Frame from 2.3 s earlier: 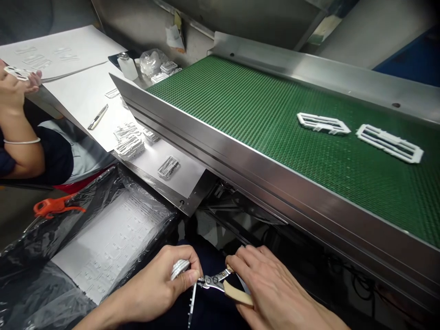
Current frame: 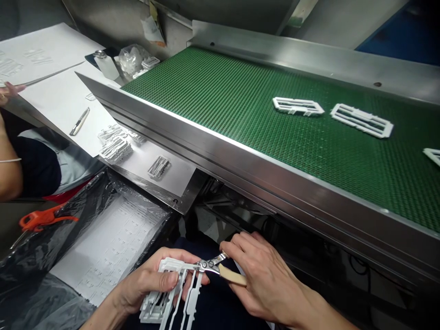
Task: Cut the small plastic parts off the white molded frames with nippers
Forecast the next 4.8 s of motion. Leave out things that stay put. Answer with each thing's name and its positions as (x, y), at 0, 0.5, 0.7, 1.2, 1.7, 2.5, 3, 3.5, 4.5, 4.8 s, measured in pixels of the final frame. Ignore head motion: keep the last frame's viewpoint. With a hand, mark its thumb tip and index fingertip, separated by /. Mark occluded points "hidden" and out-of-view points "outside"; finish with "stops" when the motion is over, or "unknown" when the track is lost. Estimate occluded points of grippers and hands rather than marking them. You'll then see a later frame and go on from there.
nippers with beige handles: (221, 269) (223, 269) (223, 270) (220, 271) (220, 270) (214, 257) (229, 273) (229, 274) (223, 256) (222, 254)
stack of white plastic frames: (157, 295) (157, 295) (157, 296) (159, 299) (158, 302) (167, 307) (169, 306) (171, 304) (170, 289) (168, 283)
white molded plastic frame: (181, 299) (182, 299) (182, 300) (185, 302) (184, 304) (192, 304) (195, 307) (198, 306) (190, 288) (187, 283)
left hand: (181, 278)/(201, 262) (181, 280)/(202, 264) (179, 281)/(201, 264) (180, 283)/(202, 266) (181, 284)/(201, 267) (188, 283)/(205, 259) (192, 287)/(213, 264) (194, 288)/(214, 263) (190, 244)/(201, 249) (189, 236)/(198, 243)
right hand: (235, 275)/(221, 260) (234, 270)/(230, 268) (234, 268)/(235, 273) (232, 275)/(223, 265) (232, 267)/(236, 274) (206, 259)/(207, 259) (248, 282)/(235, 274) (246, 277)/(245, 278) (202, 270)/(212, 268) (199, 266)/(210, 264)

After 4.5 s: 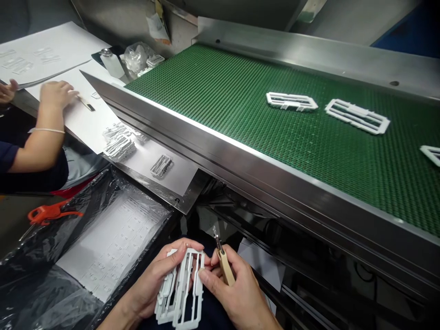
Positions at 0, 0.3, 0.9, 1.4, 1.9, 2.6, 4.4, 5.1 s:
nippers with beige handles: (223, 258) (220, 256) (229, 251) (212, 248) (199, 250) (182, 206) (171, 169) hidden
stack of white plastic frames: (168, 289) (167, 283) (164, 270) (168, 276) (171, 280) (153, 283) (146, 202) (143, 161)
white molded plastic frame: (188, 289) (186, 283) (201, 277) (192, 278) (177, 279) (158, 281) hidden hidden
left hand: (190, 244)/(200, 250) (189, 237)/(198, 244) (178, 227)/(187, 238) (181, 228)/(192, 242) (178, 229)/(190, 245) (162, 238)/(166, 244) unknown
right hand: (201, 271)/(212, 269) (198, 268)/(210, 266) (209, 259)/(218, 257) (198, 261)/(209, 256) (188, 264)/(195, 258) (184, 206)/(188, 203) (139, 191)/(148, 189) (143, 148)/(147, 148)

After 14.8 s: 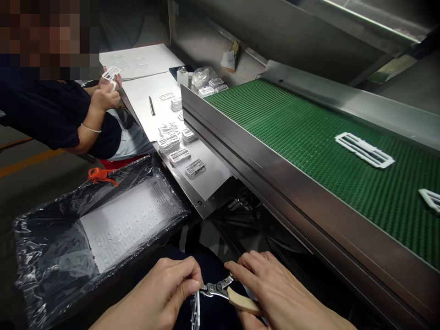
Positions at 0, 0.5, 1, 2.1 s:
nippers with beige handles: (227, 292) (229, 290) (234, 285) (243, 249)
white molded plastic frame: (196, 310) (196, 312) (196, 309) (187, 268)
left hand: (202, 277)/(201, 296) (203, 281)/(203, 295) (207, 282)/(205, 282) (199, 228)/(220, 244)
right hand: (249, 308)/(225, 265) (251, 313)/(226, 274) (245, 289)/(249, 295) (237, 263)/(229, 238)

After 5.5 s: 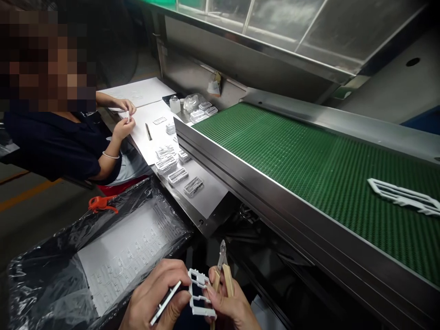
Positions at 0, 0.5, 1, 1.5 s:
nippers with beige handles: (223, 270) (221, 275) (230, 290) outside
white molded plastic frame: hidden (175, 304) (181, 321) hidden
white molded plastic frame: (201, 293) (204, 300) (194, 327) hidden
right hand: (211, 287)/(211, 283) (208, 296)/(210, 290) (217, 307)/(216, 300) outside/(230, 319)

